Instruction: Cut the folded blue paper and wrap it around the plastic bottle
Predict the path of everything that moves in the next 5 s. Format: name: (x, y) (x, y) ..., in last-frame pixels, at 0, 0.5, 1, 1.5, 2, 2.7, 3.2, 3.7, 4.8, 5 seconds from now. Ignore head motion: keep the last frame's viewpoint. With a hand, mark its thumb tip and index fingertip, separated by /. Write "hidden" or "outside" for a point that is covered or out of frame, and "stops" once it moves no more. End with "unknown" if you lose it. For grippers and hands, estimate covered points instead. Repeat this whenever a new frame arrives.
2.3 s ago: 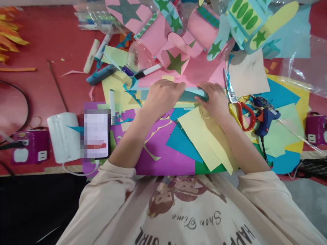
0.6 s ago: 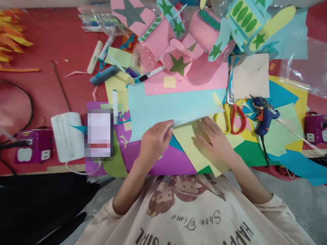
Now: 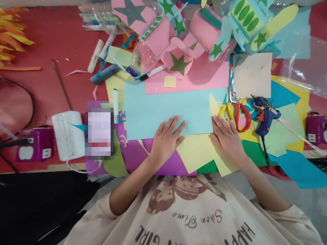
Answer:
light blue paper sheet: (170, 114) (164, 117) (176, 130) (185, 121) (183, 120) (184, 120) (183, 121) (184, 119) (184, 111) (184, 110)
scissors with red and yellow handles: (233, 104) (233, 104) (233, 104) (233, 104) (238, 105) (239, 104) stops
dark blue glue gun: (265, 117) (265, 117) (265, 117) (265, 117) (265, 117) (272, 114) (270, 114) stops
narrow pale yellow paper piece: (222, 151) (222, 154) (233, 157) stops
left hand: (182, 135)/(185, 122) (170, 143)/(175, 132) (188, 155)/(189, 149) (174, 149)/(180, 148) (178, 147)/(182, 141) (173, 148)/(182, 142) (179, 149)/(186, 145) (181, 144)/(186, 144) (179, 129)/(178, 115) (179, 129)/(177, 115)
right hand: (211, 135)/(209, 121) (211, 140)/(205, 129) (214, 146)/(210, 132) (230, 134)/(228, 122) (235, 131)/(235, 123) (270, 123)/(269, 112) (234, 129)/(235, 118) (209, 169)/(201, 169) (199, 129)/(195, 120) (200, 127)/(195, 118)

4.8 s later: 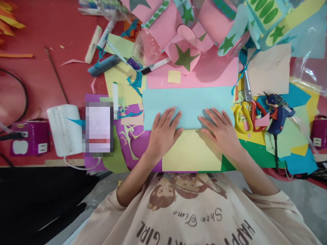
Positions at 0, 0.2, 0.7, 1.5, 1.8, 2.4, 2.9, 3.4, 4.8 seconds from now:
left hand: (182, 128)/(181, 113) (182, 127)/(180, 113) (182, 123)/(180, 109) (180, 122)/(179, 109) (180, 122)/(180, 109) (180, 122)/(180, 109) (183, 124)/(179, 108) (184, 124)/(180, 108) (191, 138)/(192, 127)
right hand: (203, 129)/(199, 118) (203, 127)/(199, 116) (202, 122)/(199, 112) (201, 123)/(199, 112) (201, 123)/(199, 112) (202, 123)/(199, 112) (202, 124)/(197, 115) (196, 136)/(189, 130) (204, 139)/(197, 133)

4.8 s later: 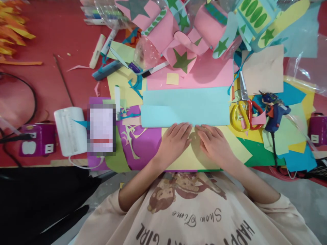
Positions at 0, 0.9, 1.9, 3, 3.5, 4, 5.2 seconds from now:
light blue paper sheet: (185, 108) (186, 108) (185, 105) (198, 87) (206, 97) (211, 79) (155, 67)
left hand: (189, 137)/(191, 127) (153, 141)/(151, 129) (172, 145)/(176, 140) (181, 96)/(177, 86) unknown
right hand: (202, 138)/(196, 132) (229, 134)/(225, 128) (223, 124)/(218, 122) (210, 104)/(206, 104) (211, 102)/(209, 103) (229, 99)/(222, 98) (243, 122)/(254, 105)

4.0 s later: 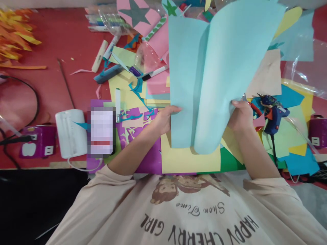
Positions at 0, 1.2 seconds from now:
light blue paper sheet: (209, 82) (155, 70)
scissors with red and yellow handles: (250, 107) (244, 104)
left hand: (177, 108)/(180, 108) (146, 97)/(150, 95)
right hand: (227, 101)/(221, 100) (242, 124)/(253, 108)

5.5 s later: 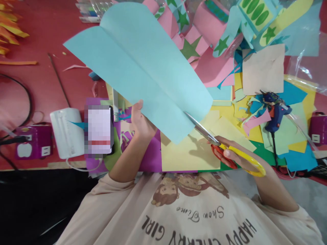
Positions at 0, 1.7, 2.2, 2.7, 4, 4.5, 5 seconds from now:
light blue paper sheet: (146, 69) (146, 70) (149, 72) (149, 70) (165, 83) (168, 86) (167, 83)
left hand: (141, 100)/(148, 98) (146, 104)/(150, 101) (152, 106)/(153, 102) (149, 107)/(153, 100) (158, 110)/(157, 102) (162, 113)/(159, 104) (160, 112)/(158, 104)

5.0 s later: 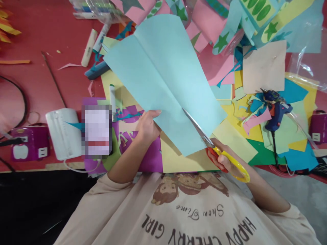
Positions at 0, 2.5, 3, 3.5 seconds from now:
light blue paper sheet: (166, 82) hidden (175, 98) (171, 94)

